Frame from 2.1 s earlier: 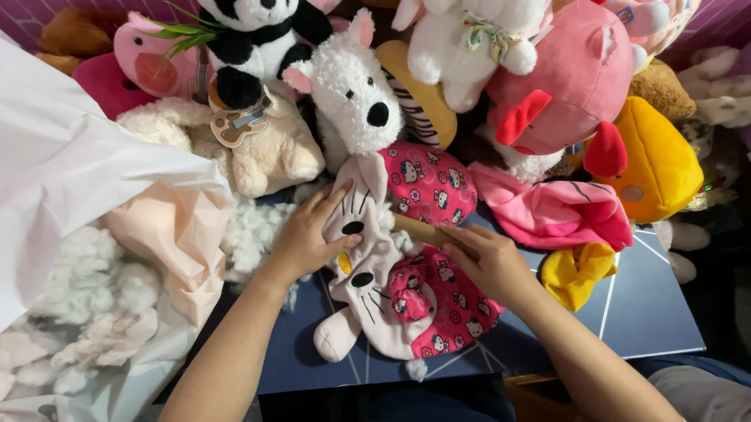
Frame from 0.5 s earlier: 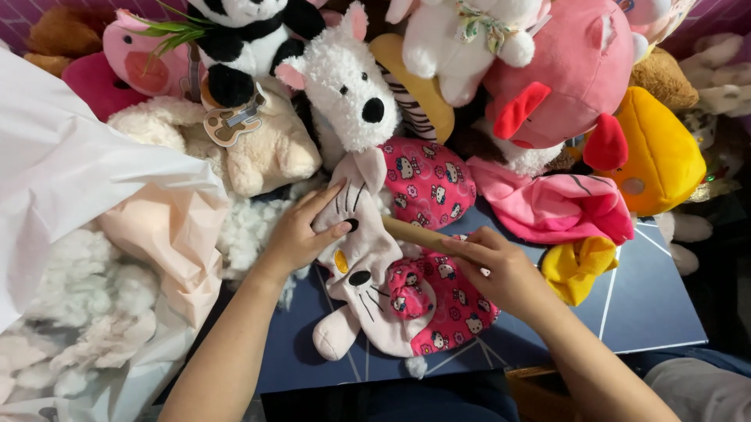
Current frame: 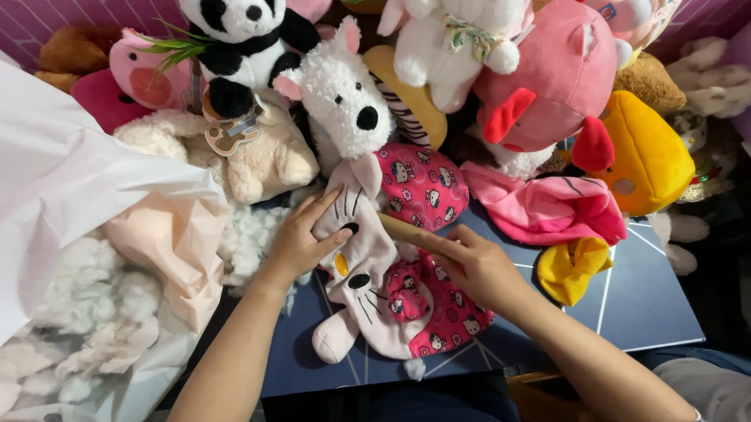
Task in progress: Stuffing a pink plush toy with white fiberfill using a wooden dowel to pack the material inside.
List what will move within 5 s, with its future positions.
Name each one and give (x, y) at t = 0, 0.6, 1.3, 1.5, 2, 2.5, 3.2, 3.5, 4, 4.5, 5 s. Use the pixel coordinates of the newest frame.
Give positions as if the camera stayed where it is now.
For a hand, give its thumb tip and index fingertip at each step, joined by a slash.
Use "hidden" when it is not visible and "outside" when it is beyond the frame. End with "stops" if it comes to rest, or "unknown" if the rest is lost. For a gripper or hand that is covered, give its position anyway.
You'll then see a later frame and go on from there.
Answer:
wooden dowel: (420, 237) (411, 228) (478, 273) (460, 256) (450, 242) (412, 223) (431, 248) (406, 228) (466, 224) (407, 231) (426, 209)
right hand: (436, 254)/(427, 235) (438, 253)/(427, 239) (521, 285)/(506, 269) (492, 273)/(480, 253) (479, 257)/(466, 240) (431, 242)/(419, 221) (455, 271)/(444, 250) (415, 243)/(404, 224) (509, 247)/(497, 226) (424, 237)/(410, 222) (454, 223)/(441, 206)

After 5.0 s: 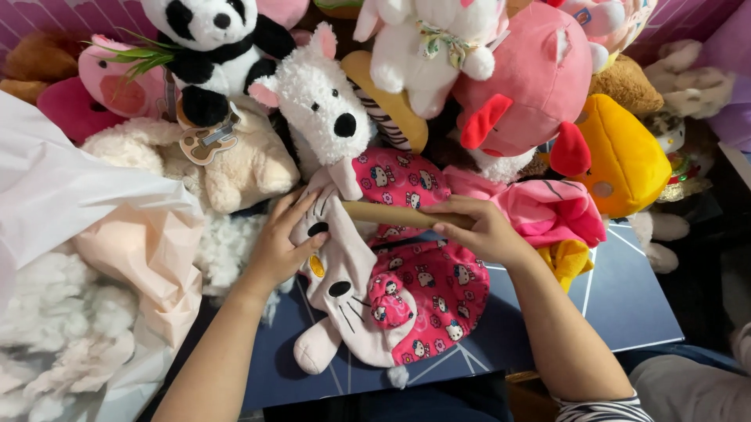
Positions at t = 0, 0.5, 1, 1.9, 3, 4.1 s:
wooden dowel: (405, 216) (430, 192) (449, 170) (455, 174) (462, 191) (462, 191)
left hand: (324, 237)/(315, 193) (323, 240)/(314, 195) (324, 236)/(342, 232) (344, 243)/(364, 231) (343, 232)/(356, 223) (355, 230)/(359, 235)
right hand: (434, 228)/(421, 212) (482, 198)/(463, 187) (483, 186)/(483, 167) (483, 200)/(493, 178) (368, 178)/(371, 187) (396, 203)/(390, 203)

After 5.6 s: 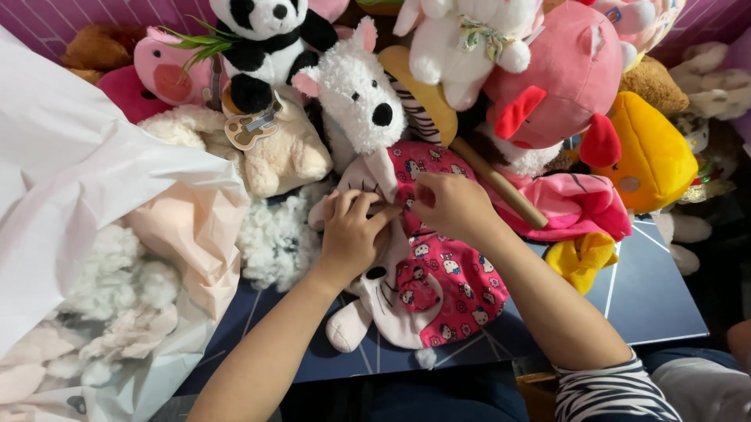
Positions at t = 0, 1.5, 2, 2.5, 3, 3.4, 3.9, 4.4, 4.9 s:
left hand: (389, 217)/(395, 215) (384, 221)/(389, 219) (335, 207)/(340, 205) (304, 218)/(280, 196) (286, 216)/(307, 203) (312, 222)/(299, 196) (290, 211)/(304, 202) (305, 235)/(303, 218) (308, 319)/(331, 270)
right hand: (417, 206)/(422, 199) (412, 224)/(409, 200) (484, 189)/(484, 183) (486, 191)/(484, 189) (486, 189)/(487, 187) (483, 191)/(482, 190) (479, 192)/(480, 190) (477, 193)/(477, 191) (477, 193)/(478, 196)

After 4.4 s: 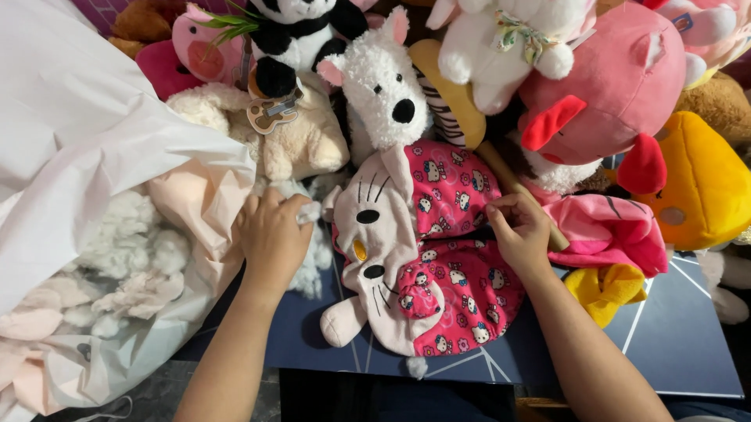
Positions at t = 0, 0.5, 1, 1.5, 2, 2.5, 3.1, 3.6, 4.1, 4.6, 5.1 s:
clump of white fiberfill: hidden (313, 285) (324, 245) (405, 219) (413, 212) (407, 208) (407, 212) (412, 210) (413, 207) (409, 210) (424, 209)
left hand: (306, 224)/(307, 207) (298, 308)/(327, 263) (319, 259)/(318, 240) (391, 227)/(399, 208) (408, 229)/(412, 220) (398, 215)/(401, 226) (404, 240)/(409, 227) (399, 228)/(408, 228) (407, 225)/(411, 226) (412, 241)/(425, 223) (413, 220)/(432, 215)
right hand: (490, 204)/(490, 202) (490, 205)/(491, 208) (490, 205)/(490, 203) (490, 205)/(490, 200) (467, 217)/(468, 213) (472, 212)/(474, 210) (478, 211)/(482, 206) (431, 224)/(434, 225) (430, 220)/(438, 219) (431, 228)/(434, 232) (432, 228)/(439, 232)

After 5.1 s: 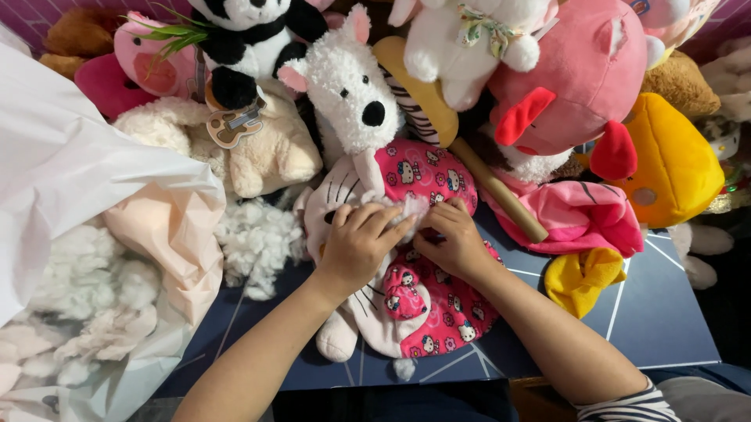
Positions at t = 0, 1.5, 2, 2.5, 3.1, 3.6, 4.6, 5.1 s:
wooden dowel: (499, 191) (499, 191) (499, 191) (524, 242) (391, 238) (390, 285) (385, 229) (579, 271)
clump of white fiberfill: (405, 212) (388, 220) (388, 221) (388, 221) hidden hidden hidden hidden
left hand: (395, 225)/(414, 218) (384, 248)/(356, 253) (360, 252)/(349, 259) (372, 249)/(362, 253) (368, 265)/(357, 275) (376, 259)/(365, 261) (380, 259)/(363, 264) (383, 249)/(376, 240)
right hand: (415, 230)/(423, 233) (399, 245)/(401, 242) (469, 211)/(474, 204) (550, 264)/(566, 252) (404, 261)/(400, 255) (409, 304)/(411, 311) (384, 249)/(385, 250) (596, 262)/(596, 270)

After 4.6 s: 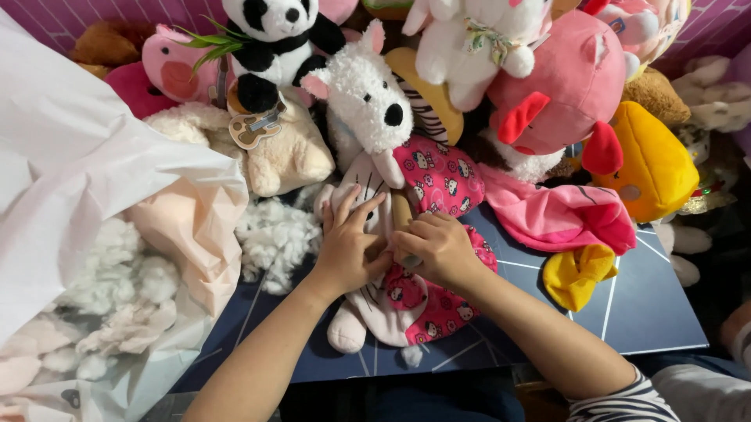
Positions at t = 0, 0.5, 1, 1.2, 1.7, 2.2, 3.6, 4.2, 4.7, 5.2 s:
wooden dowel: (402, 219) (584, 245) (536, 230) (523, 226) stops
clump of white fiberfill: (276, 239) (276, 239) (276, 239) (276, 239) (276, 239) (276, 239) (290, 221) (298, 220) (293, 238) (283, 220)
left hand: (393, 253)/(377, 258) (396, 243)/(388, 236) (391, 240)/(389, 227) (390, 242)/(388, 227) (387, 240)/(386, 225) (391, 243)/(386, 233) (290, 244)/(311, 241) (329, 264)/(314, 230) (291, 288)/(299, 265) (274, 256)/(265, 232)
right hand: (399, 241)/(400, 242) (598, 237)/(598, 247) (488, 191)/(490, 155) (432, 215)/(446, 219) (420, 218)/(430, 224) (398, 243)/(414, 244) (440, 203)/(444, 182) (431, 220)/(432, 181) stops

